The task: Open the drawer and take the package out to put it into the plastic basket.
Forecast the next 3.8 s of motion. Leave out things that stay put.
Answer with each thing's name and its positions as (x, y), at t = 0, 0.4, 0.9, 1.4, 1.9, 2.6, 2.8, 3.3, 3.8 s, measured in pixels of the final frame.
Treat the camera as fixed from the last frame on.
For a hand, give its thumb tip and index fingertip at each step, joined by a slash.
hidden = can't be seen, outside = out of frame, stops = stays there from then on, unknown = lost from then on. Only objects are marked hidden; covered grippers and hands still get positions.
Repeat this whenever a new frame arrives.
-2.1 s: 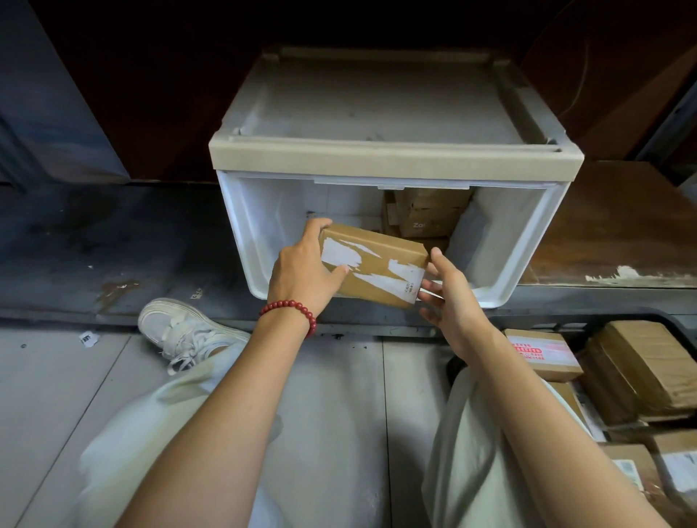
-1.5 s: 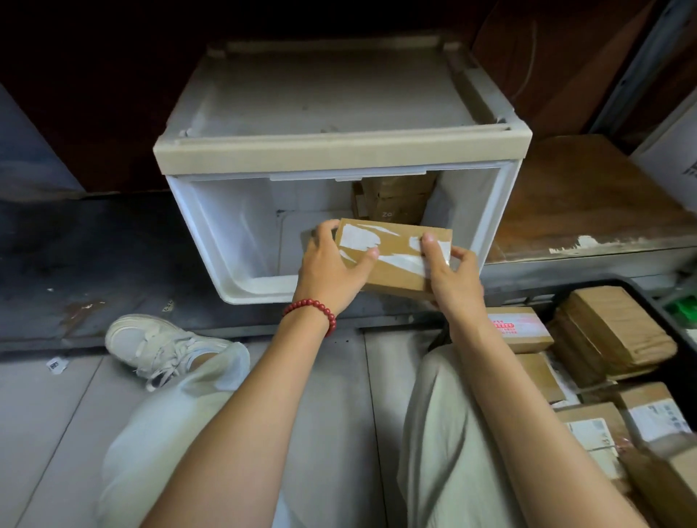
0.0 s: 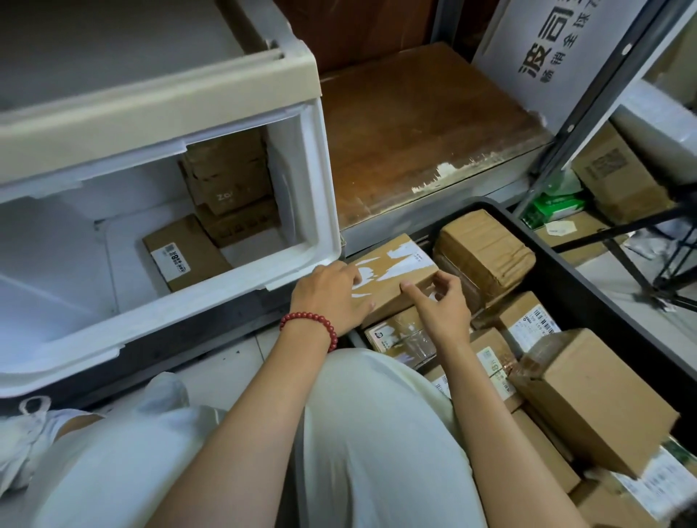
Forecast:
flat cardboard box with red-marked barcode label: (187, 254) (187, 254) (187, 254) (187, 254) (187, 254) (177, 246) (162, 241) (138, 318) (108, 311)
left hand: (375, 295)/(360, 271) (346, 299)/(336, 272) (203, 316)/(189, 278) (57, 284)/(31, 248) outside (21, 298)/(4, 261) (9, 304)/outside (89, 355)/outside (83, 361)/outside
right hand: (406, 280)/(435, 270) (380, 295)/(420, 272) (213, 289)/(238, 235) (134, 298)/(174, 248) (134, 300)/(202, 246) (152, 281)/(216, 236) (139, 263)/(204, 214) (96, 342)/(189, 244) (152, 302)/(193, 279)

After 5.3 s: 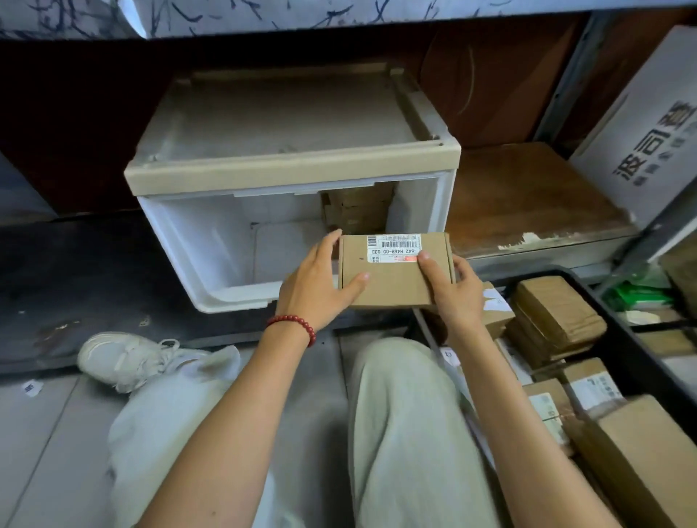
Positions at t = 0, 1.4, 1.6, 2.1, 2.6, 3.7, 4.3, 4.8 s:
flat cardboard box with red-marked barcode label: (395, 269) (498, 381) (485, 359) (492, 355) stops
grey plastic mailer bag: (401, 212) (401, 212) (401, 212) (401, 212) (401, 212) (381, 225) (350, 240) (367, 243)
left hand: (368, 271)/(341, 229) (476, 318)/(474, 290) (463, 308)/(461, 284) (379, 285)/(374, 254) (308, 251)/(298, 220) (297, 249)/(288, 218) (282, 264)/(272, 233) (292, 263)/(282, 229)
right hand: (423, 251)/(436, 254) (516, 395)/(534, 402) (470, 380)/(501, 386) (420, 302)/(449, 286) (337, 264)/(369, 237) (345, 244)/(373, 234) (347, 257)/(358, 236) (403, 255)/(404, 246)

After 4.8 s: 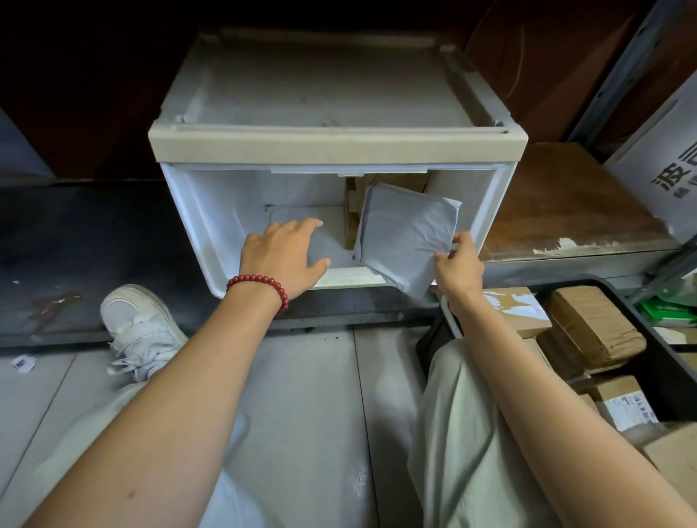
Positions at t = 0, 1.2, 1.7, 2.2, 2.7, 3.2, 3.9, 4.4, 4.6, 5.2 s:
grey plastic mailer bag: (406, 236) (360, 262) (437, 288) (668, 376) outside (633, 480) stops
left hand: (328, 252)/(318, 214) (323, 231)/(289, 211) (399, 255)/(389, 219) (591, 327)/(567, 266) (584, 450)/(581, 396) (547, 389)/(554, 357) (390, 281)/(378, 240) (367, 245)/(362, 200) (359, 234)/(357, 188) (382, 202)/(366, 164)
right hand: (445, 253)/(445, 243) (404, 238)/(415, 262) (478, 266)/(488, 265) outside outside (615, 520)/(662, 499) (427, 284)/(448, 260) (390, 233)/(415, 200) (402, 220)/(434, 187) (392, 200)/(437, 180)

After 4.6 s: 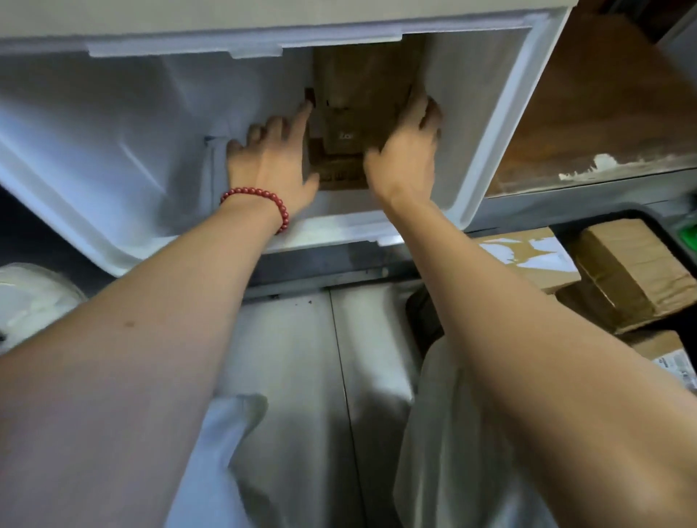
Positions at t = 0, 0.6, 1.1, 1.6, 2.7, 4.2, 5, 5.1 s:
cardboard box with large white shipping label: (365, 74) (368, 73) (323, 101) (297, 139) (188, 281) (203, 306) (354, 254) (482, 230)
left hand: (313, 171)/(302, 95) (345, 118)/(317, 55) (330, 130)/(273, 108) (312, 214)/(250, 176) (165, 278)/(161, 253) (136, 230)/(173, 245) (302, 253)/(248, 184) (365, 231)/(302, 156)
right hand: (375, 144)/(421, 85) (362, 114)/(427, 76) (336, 152)/(381, 111) (317, 239)/(357, 160) (256, 276)/(284, 239) (295, 261)/(305, 215) (363, 240)/(411, 160) (422, 218)/(473, 138)

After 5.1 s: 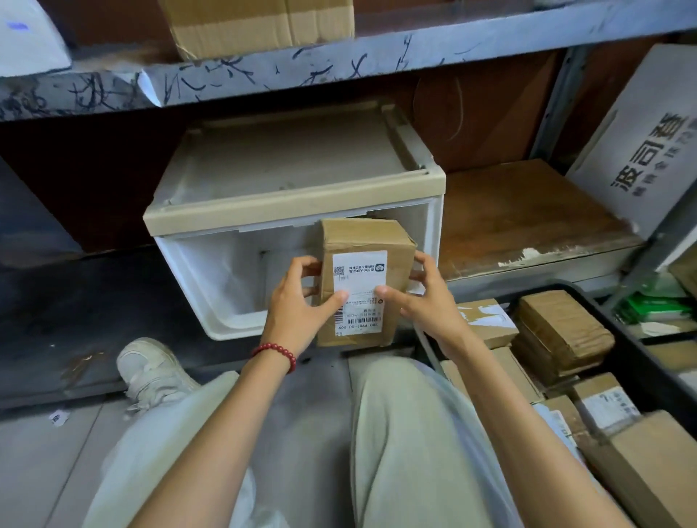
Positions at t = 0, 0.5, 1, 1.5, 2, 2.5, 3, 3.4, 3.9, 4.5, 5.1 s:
cardboard box with large white shipping label: (364, 283) (641, 306) (694, 441) (620, 466) (431, 409) stops
worn taped cardboard box with narrow QR label: (360, 230) (360, 230) (360, 230) (360, 230) (360, 230) (360, 230) (360, 230) (360, 230) (355, 231) (317, 269) (283, 309)
left hand: (349, 294)/(323, 265) (509, 309)/(486, 277) (570, 412)/(539, 362) (538, 421)/(516, 392) (457, 344)/(449, 321) (322, 317)/(314, 293) (301, 288)/(290, 263) (313, 274)/(308, 243) (292, 272)/(287, 244) (260, 306)/(255, 273) (262, 306)/(233, 272)
right hand: (376, 288)/(400, 252) (546, 322)/(567, 303) (615, 410)/(605, 399) (552, 436)/(553, 420) (531, 369)/(535, 357) (349, 295)/(356, 284) (334, 286)/(351, 263) (337, 251)/(361, 223) (335, 243)/(375, 220) (321, 290)/(350, 255) (309, 336)/(344, 297)

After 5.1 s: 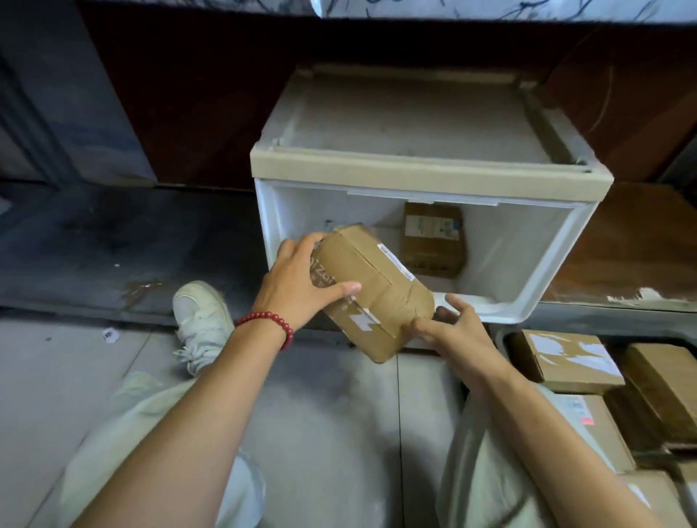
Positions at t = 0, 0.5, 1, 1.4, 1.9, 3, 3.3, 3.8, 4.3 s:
worn taped cardboard box with narrow QR label: (371, 291) (404, 288) (399, 269) (393, 268) (397, 270) (430, 274) (521, 312) outside outside
left hand: (360, 283)/(330, 237) (391, 283)/(368, 241) (384, 249)/(347, 243) (384, 277)/(340, 255) (378, 259)/(333, 226) (421, 273)/(376, 248) (503, 318)/(460, 273) outside/(667, 339) outside
right hand: (400, 329)/(436, 294) (455, 296)/(453, 305) (435, 293)/(443, 279) (431, 320)/(445, 290) (443, 268)/(450, 256) (474, 279)/(477, 275) (585, 329)/(593, 315) outside outside

